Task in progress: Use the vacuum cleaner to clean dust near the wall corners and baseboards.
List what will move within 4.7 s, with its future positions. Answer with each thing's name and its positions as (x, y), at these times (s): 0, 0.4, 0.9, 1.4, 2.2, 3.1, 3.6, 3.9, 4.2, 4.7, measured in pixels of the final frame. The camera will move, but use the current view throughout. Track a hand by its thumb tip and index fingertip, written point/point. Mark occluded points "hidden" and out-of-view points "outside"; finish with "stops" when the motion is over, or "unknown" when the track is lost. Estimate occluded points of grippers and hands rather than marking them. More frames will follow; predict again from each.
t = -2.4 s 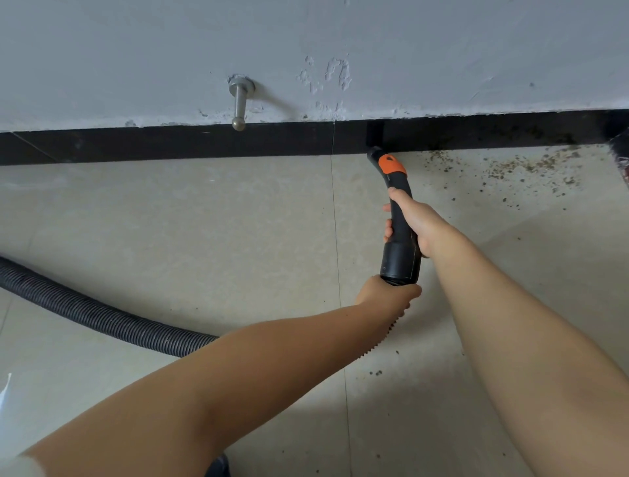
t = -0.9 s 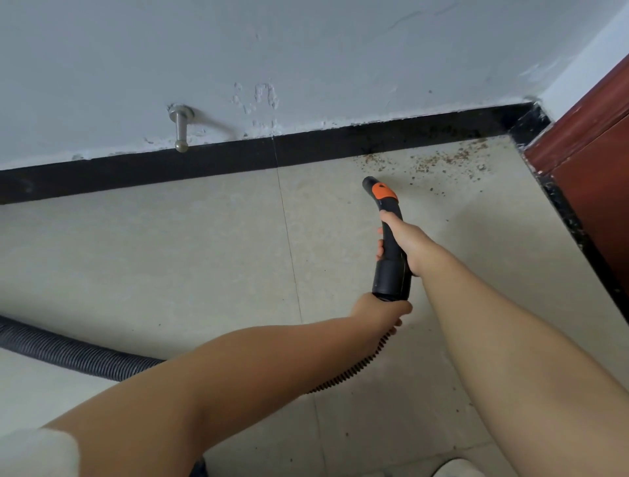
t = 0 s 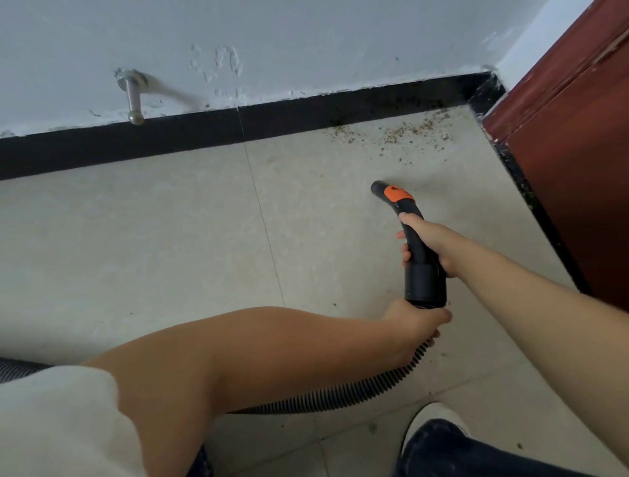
black vacuum hose with orange-trimmed handle: (425, 273) (463, 270) (451, 248) (428, 232) (409, 194) (393, 197) (384, 203) (405, 200) (399, 191) (403, 204)
left hand: (446, 316)/(437, 312) (483, 313)/(470, 308) (473, 285)/(462, 284) (456, 262)/(442, 268) (434, 217)/(421, 226) (418, 220)/(411, 227) (411, 227)/(402, 235) (425, 226)/(416, 233) (416, 217)/(408, 222) (427, 229)/(416, 236)
right hand: (396, 217)/(398, 238) (436, 216)/(440, 235) (425, 196)/(424, 214) (399, 181)/(397, 203) (382, 147)/(382, 169) (360, 151)/(361, 172) (351, 155)/(352, 179) (383, 153)/(382, 172) (380, 145)/(381, 164) (375, 155)/(376, 176)

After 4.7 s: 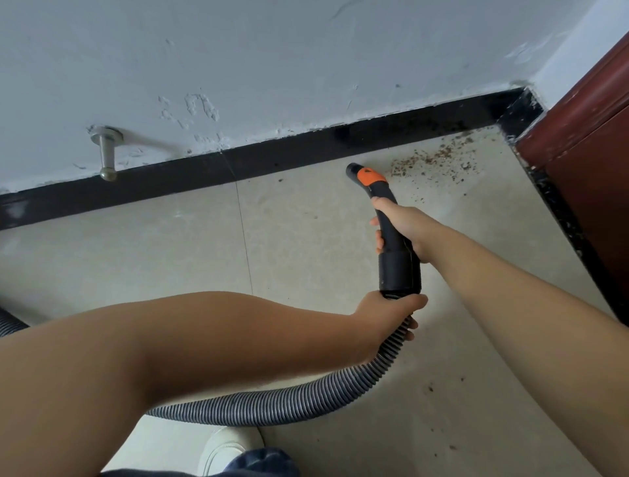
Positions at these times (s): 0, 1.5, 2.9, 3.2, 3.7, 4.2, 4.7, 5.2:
black vacuum hose with orange-trimmed handle: (399, 262) (376, 294) (421, 293) (418, 283) (414, 268) (426, 262) (415, 251) (416, 237)
left hand: (426, 297)/(415, 303) (397, 337)/(388, 345) (436, 338)/(424, 339) (434, 326)/(421, 326) (428, 309)/(417, 309) (437, 303)/(425, 300) (429, 288)/(418, 287) (433, 273)/(421, 275)
right hand: (367, 201)/(370, 224) (350, 230)/(352, 251) (407, 228)/(410, 249) (405, 221)/(409, 241) (404, 208)/(407, 230) (423, 203)/(421, 223) (403, 191)/(405, 212) (398, 180)/(399, 201)

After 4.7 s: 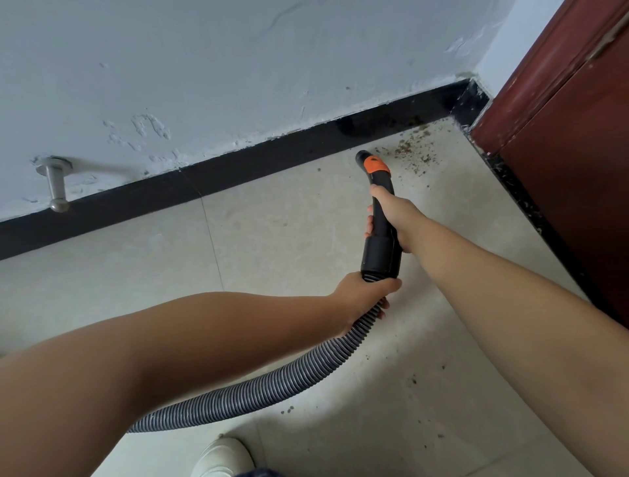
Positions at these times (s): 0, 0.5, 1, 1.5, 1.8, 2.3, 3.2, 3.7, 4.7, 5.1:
black vacuum hose with orange-trimmed handle: (382, 247) (382, 233) (397, 270) (399, 288) (432, 295) (425, 277) (433, 262) (451, 242) (426, 242) (431, 242)
left hand: (399, 282)/(389, 283) (401, 267)/(391, 270) (422, 312)/(411, 316) (423, 330)/(411, 335) (446, 342)/(432, 338) (441, 321)/(429, 322) (445, 303)/(436, 301) (459, 282)/(448, 281) (442, 279)/(431, 280) (444, 278)/(434, 278)
right hand: (364, 190)/(370, 210) (359, 180)/(362, 199) (365, 213)/(371, 235) (375, 224)/(379, 246) (426, 231)/(424, 253) (408, 215)/(410, 238) (421, 202)/(420, 223) (447, 187)/(442, 208) (405, 184)/(404, 207) (416, 184)/(413, 206)

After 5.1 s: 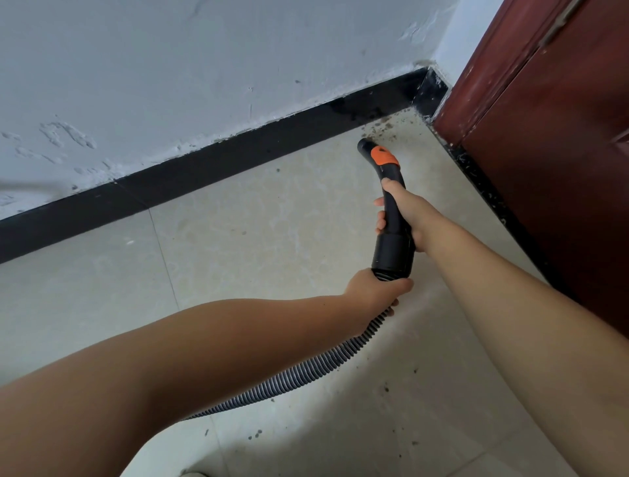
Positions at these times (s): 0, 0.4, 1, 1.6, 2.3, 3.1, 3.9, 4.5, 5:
black vacuum hose with orange-trimmed handle: (395, 244) (398, 236) (390, 223) (414, 241) (406, 213) (414, 204) (416, 190) (396, 209) (433, 213)
left hand: (409, 282)/(400, 282) (412, 276)/(402, 275) (404, 260)/(394, 260) (425, 281)/(415, 279) (415, 251)/(405, 249) (421, 241)/(410, 240) (427, 224)/(416, 226) (415, 244)/(401, 244) (441, 251)/(428, 252)
right hand: (377, 183)/(375, 206) (386, 177)/(382, 200) (375, 165)/(374, 187) (406, 181)/(401, 203) (398, 157)/(395, 179) (415, 151)/(412, 171) (406, 136)/(406, 155) (377, 153)/(379, 174) (431, 157)/(427, 179)

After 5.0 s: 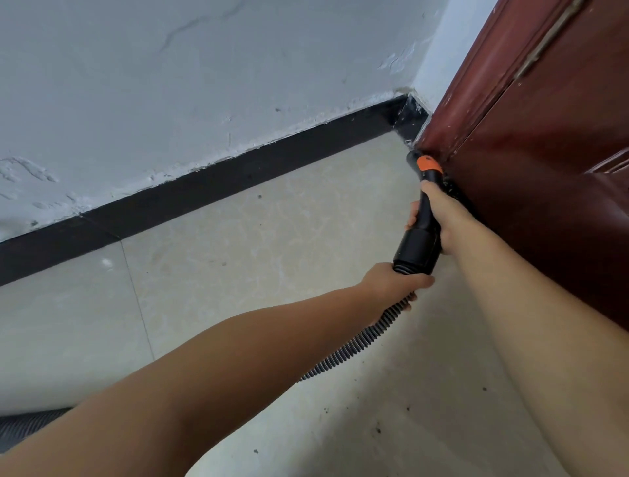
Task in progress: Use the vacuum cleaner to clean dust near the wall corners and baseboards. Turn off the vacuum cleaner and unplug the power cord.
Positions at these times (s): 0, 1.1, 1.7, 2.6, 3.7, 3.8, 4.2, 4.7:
black vacuum hose with orange-trimmed handle: (421, 241) (387, 301) (326, 293) (265, 312) hidden hidden hidden hidden
left hand: (431, 282)/(417, 281) (415, 355)/(404, 357) (362, 337)/(353, 341) (304, 359)/(295, 365) unknown
right hand: (415, 184)/(413, 206) (353, 235)/(356, 260) (274, 234)/(288, 258) (210, 258)/(226, 282) unknown

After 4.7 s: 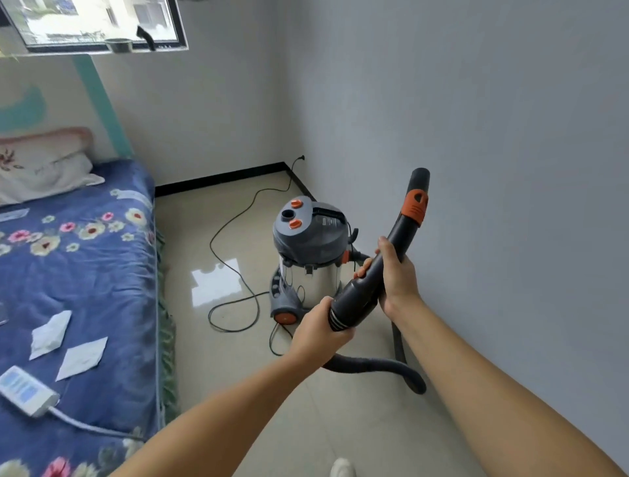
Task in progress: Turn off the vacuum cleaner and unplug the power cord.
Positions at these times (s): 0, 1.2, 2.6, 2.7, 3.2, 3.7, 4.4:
black vacuum hose with orange-trimmed handle: (362, 293) (321, 214) (324, 184) (326, 172) (322, 176) (284, 185) (301, 155)
left hand: (355, 328)/(344, 310) (291, 218)/(291, 220) (315, 213)/(317, 212) (324, 217)/(321, 208) (334, 204)/(330, 204) (286, 188)/(281, 196) (273, 189)/(269, 187)
right hand: (375, 240)/(373, 250) (324, 194)/(325, 196) (331, 164)/(332, 167) (337, 149)/(337, 153) (311, 156)/(319, 155) (294, 191)/(282, 180) (323, 152)/(331, 155)

